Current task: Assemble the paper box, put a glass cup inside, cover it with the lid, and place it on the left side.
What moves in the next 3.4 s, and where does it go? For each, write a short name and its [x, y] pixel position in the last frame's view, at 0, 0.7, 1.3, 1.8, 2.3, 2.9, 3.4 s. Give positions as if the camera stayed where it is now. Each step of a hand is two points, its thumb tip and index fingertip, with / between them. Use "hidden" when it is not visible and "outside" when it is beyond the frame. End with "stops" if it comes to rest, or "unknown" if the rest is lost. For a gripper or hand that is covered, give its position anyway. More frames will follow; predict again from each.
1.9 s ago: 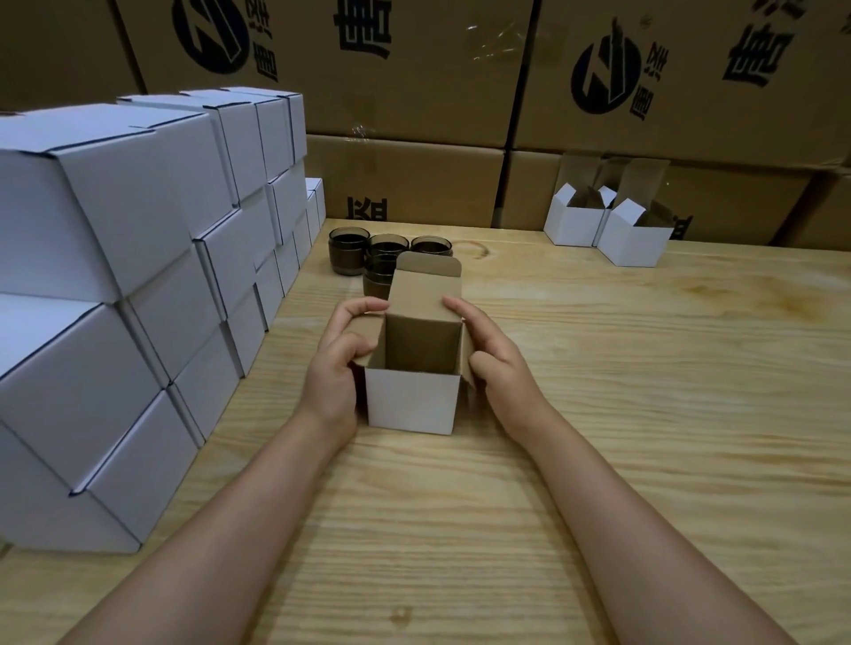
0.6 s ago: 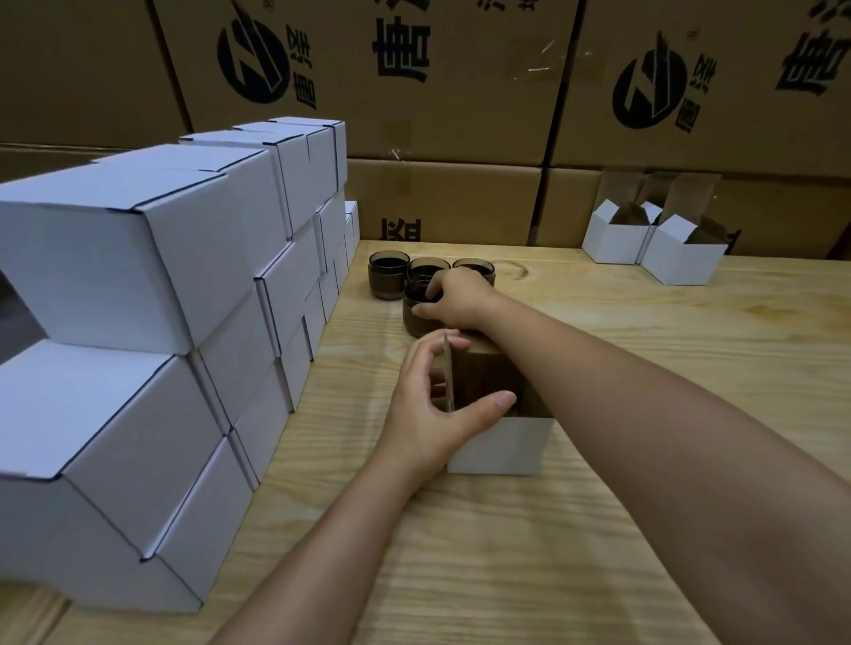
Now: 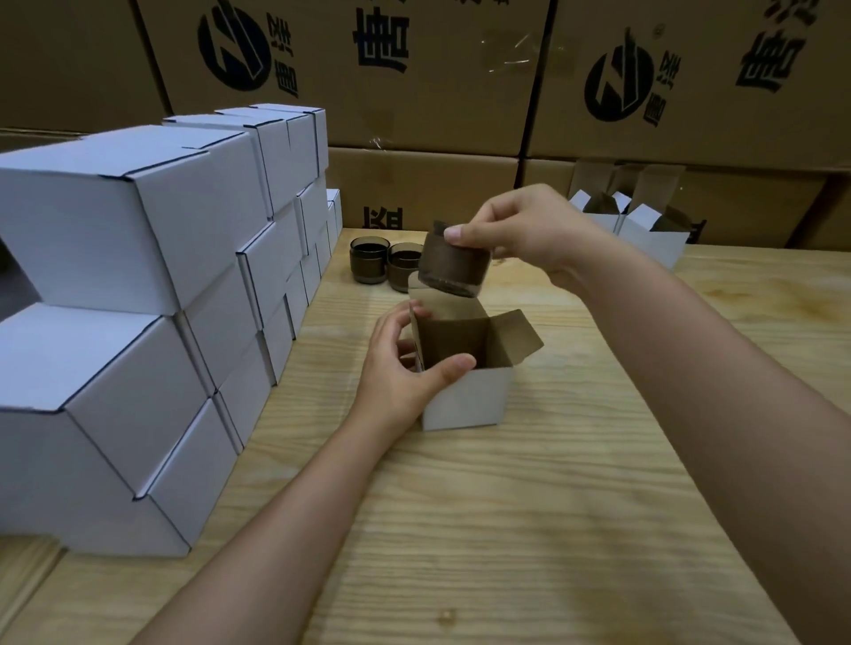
white paper box: [464, 376] [466, 376] [461, 372] [458, 368] [459, 368] [455, 366] [451, 365]
smoky glass cup: [453, 259] [460, 346] [461, 350] hidden hidden hidden hidden
left hand: [474, 364]/[438, 310] [489, 387]/[439, 306] [485, 382]/[435, 302] [471, 384]/[461, 324] [475, 376]/[446, 327] [480, 373]/[417, 316] [451, 349]/[429, 314]
right hand: [444, 233]/[465, 244] [445, 349]/[454, 358] [475, 300]/[466, 314] [482, 330]/[510, 290] [473, 332]/[484, 305] [466, 340]/[473, 324] [472, 345]/[468, 340]

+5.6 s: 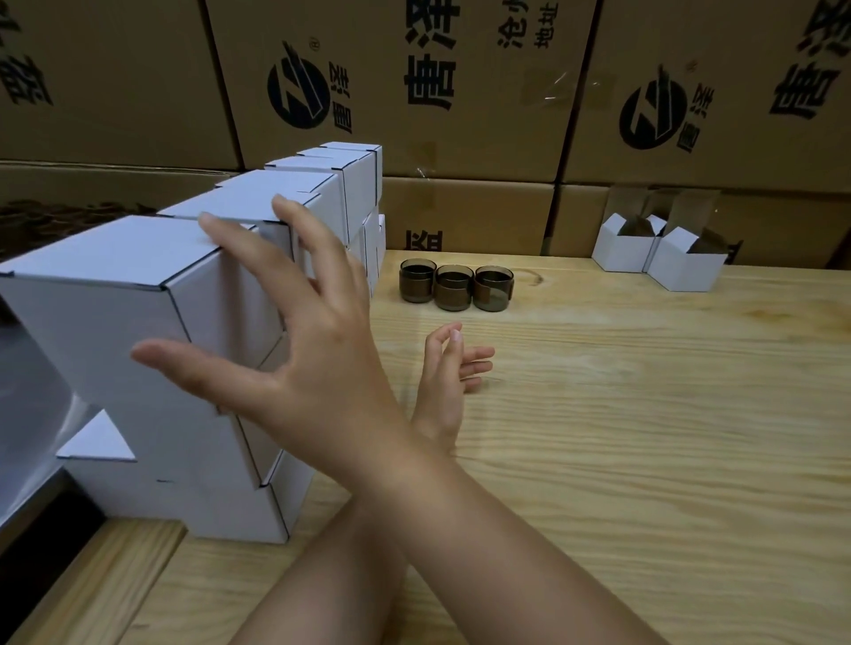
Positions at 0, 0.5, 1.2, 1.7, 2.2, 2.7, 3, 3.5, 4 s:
white paper box: [686, 262] [686, 262] [686, 262] [681, 260] [661, 290] [555, 352] [541, 361] [545, 368] [544, 375]
left hand: [451, 330]/[474, 332] [477, 355]/[485, 345] [486, 371]/[500, 366] [493, 371]/[500, 369] [492, 372]/[505, 362] [524, 384]/[443, 305] [514, 385]/[465, 317] [533, 376]/[503, 305] [531, 362]/[529, 321]

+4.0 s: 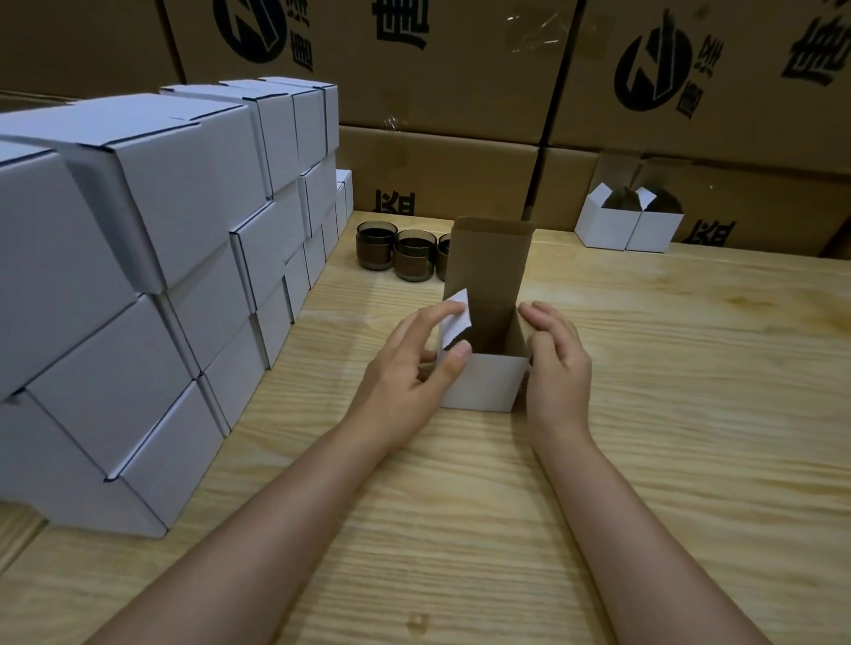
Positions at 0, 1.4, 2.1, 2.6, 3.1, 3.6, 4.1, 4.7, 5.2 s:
white paper box: [483, 359] [476, 384] [448, 360] [455, 360] [475, 377] [475, 382] [477, 384] [478, 383] [477, 375]
smoky glass cup: [376, 245] [376, 245] [369, 244] [355, 244] [493, 290] [474, 344] [472, 354] stops
left hand: [467, 344]/[471, 297] [481, 402]/[444, 304] [482, 396]/[453, 304] [480, 393]/[449, 299] [480, 396]/[446, 300] [477, 394]/[448, 305] [476, 393]/[448, 302] [477, 392]/[447, 295] [475, 375]/[414, 319]
right hand: [532, 333]/[518, 305] [532, 353]/[489, 313] [371, 252]/[377, 240] [341, 247]/[363, 246] [532, 309]/[469, 258] [495, 361]/[428, 324] [483, 339]/[427, 300] [537, 305]/[518, 289] [496, 330]/[488, 298]

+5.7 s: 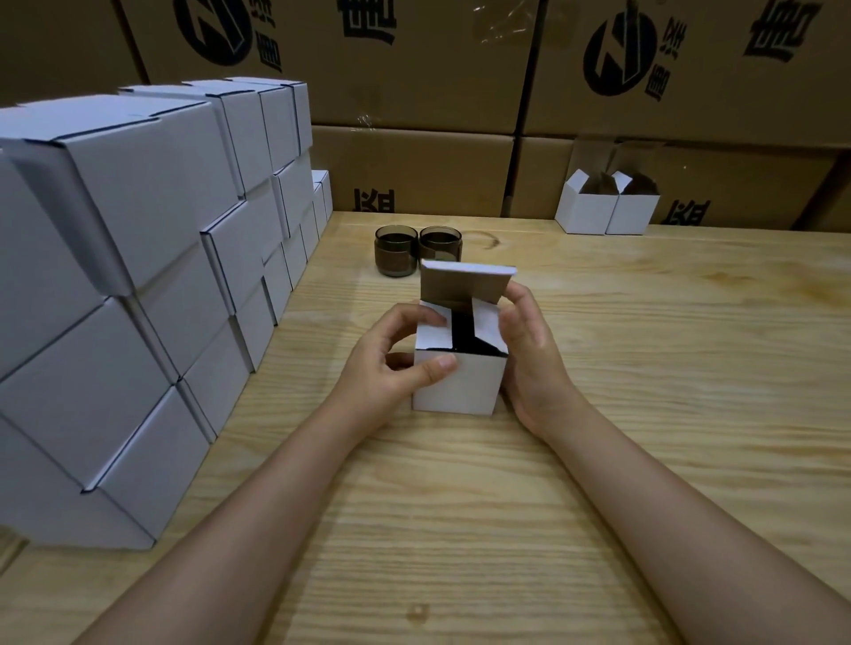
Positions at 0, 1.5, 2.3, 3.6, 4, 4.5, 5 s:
white paper box: [459, 362] [414, 333] [328, 239] stops
white paper box: [585, 205] [585, 205] [585, 205] [569, 209] [535, 221] [425, 334] [439, 348]
left hand: [453, 360]/[444, 326] [380, 310]/[352, 274] [399, 334]/[417, 335] [404, 355]/[426, 348] [429, 349]/[421, 315] [440, 354]/[381, 261] [457, 370]/[422, 262]
right hand: [488, 301]/[473, 285] [427, 341]/[413, 306] [354, 224]/[339, 210] [579, 205]/[581, 194] [538, 210]/[535, 221] [428, 345]/[430, 355] [501, 300]/[482, 298]

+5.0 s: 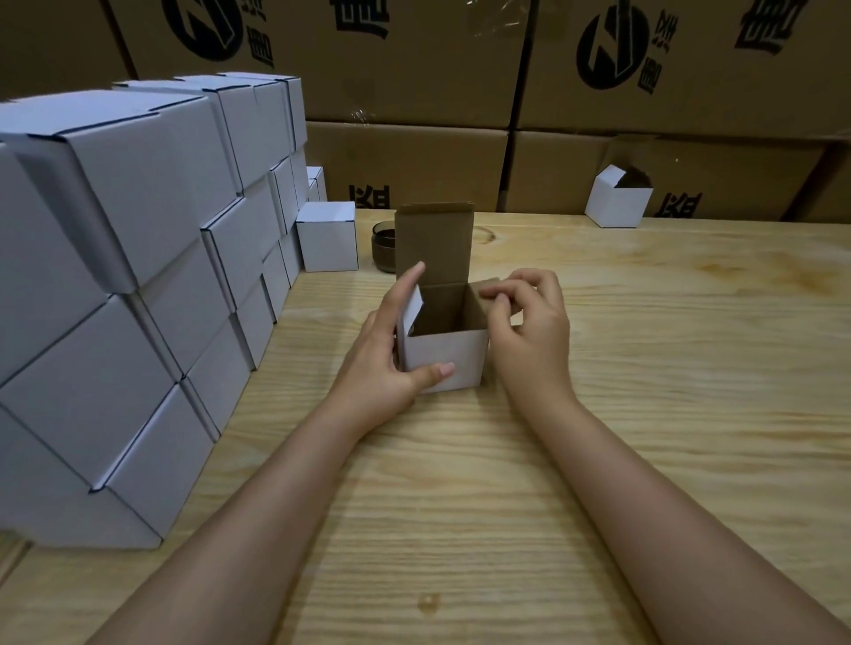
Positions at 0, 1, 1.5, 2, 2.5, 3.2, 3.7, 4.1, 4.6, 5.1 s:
white paper box: [443, 343] [428, 325] [409, 312] [420, 326] [425, 332] [425, 332] [426, 336] [424, 333] stops
smoky glass cup: [440, 241] [440, 241] [436, 241] [493, 295] [512, 290] [424, 294] [425, 305] [426, 308] hidden hidden
left hand: [459, 365]/[423, 258] [441, 358]/[379, 286] [423, 347]/[356, 280] [431, 353]/[368, 280] [434, 357]/[376, 279] [434, 358]/[378, 281] [436, 357]/[379, 280] [438, 352]/[364, 255] [436, 359]/[418, 294] [429, 349]/[415, 295]
right hand: [502, 294]/[482, 293] [498, 237]/[487, 223] [425, 244]/[439, 255] [481, 285]/[491, 267] [492, 259]/[495, 247] [410, 294]/[387, 268] [404, 310]/[394, 302] [490, 284]/[490, 251] [443, 312]/[441, 249] [432, 305]/[446, 289]

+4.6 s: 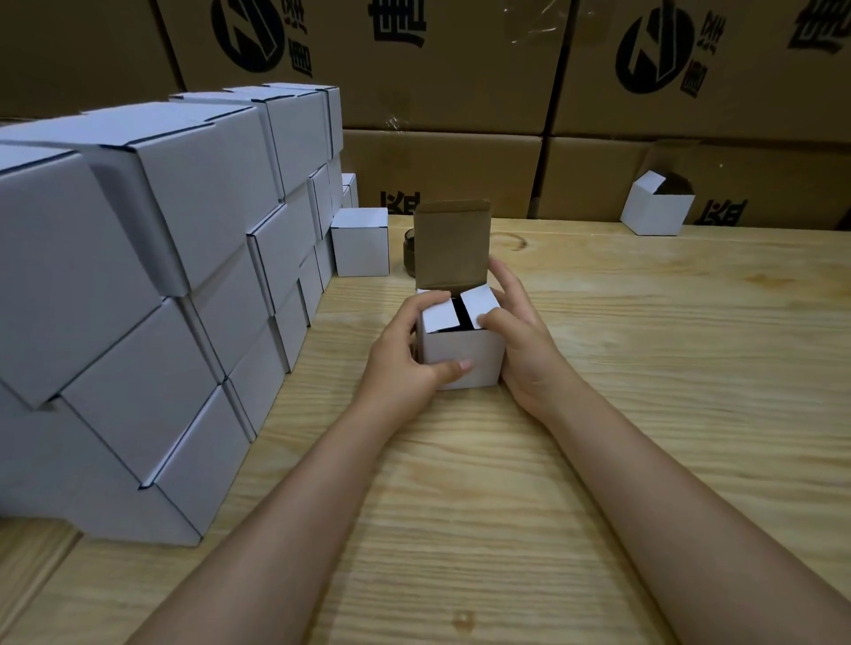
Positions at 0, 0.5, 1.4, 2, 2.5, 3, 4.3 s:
white paper box: [460, 339] [460, 334] [461, 334] [460, 335] [441, 319] [357, 264] [368, 252]
left hand: [469, 366]/[453, 301] [462, 356]/[450, 301] [465, 355]/[417, 318] [432, 311]/[411, 296] [399, 296]/[387, 281] [369, 316]/[364, 302] [393, 330]/[413, 310]
right hand: [478, 319]/[476, 255] [468, 312]/[481, 296] [462, 318]/[469, 303] [483, 315]/[465, 315] [448, 333]/[451, 296] [368, 271]/[369, 238] [633, 223]/[632, 225]

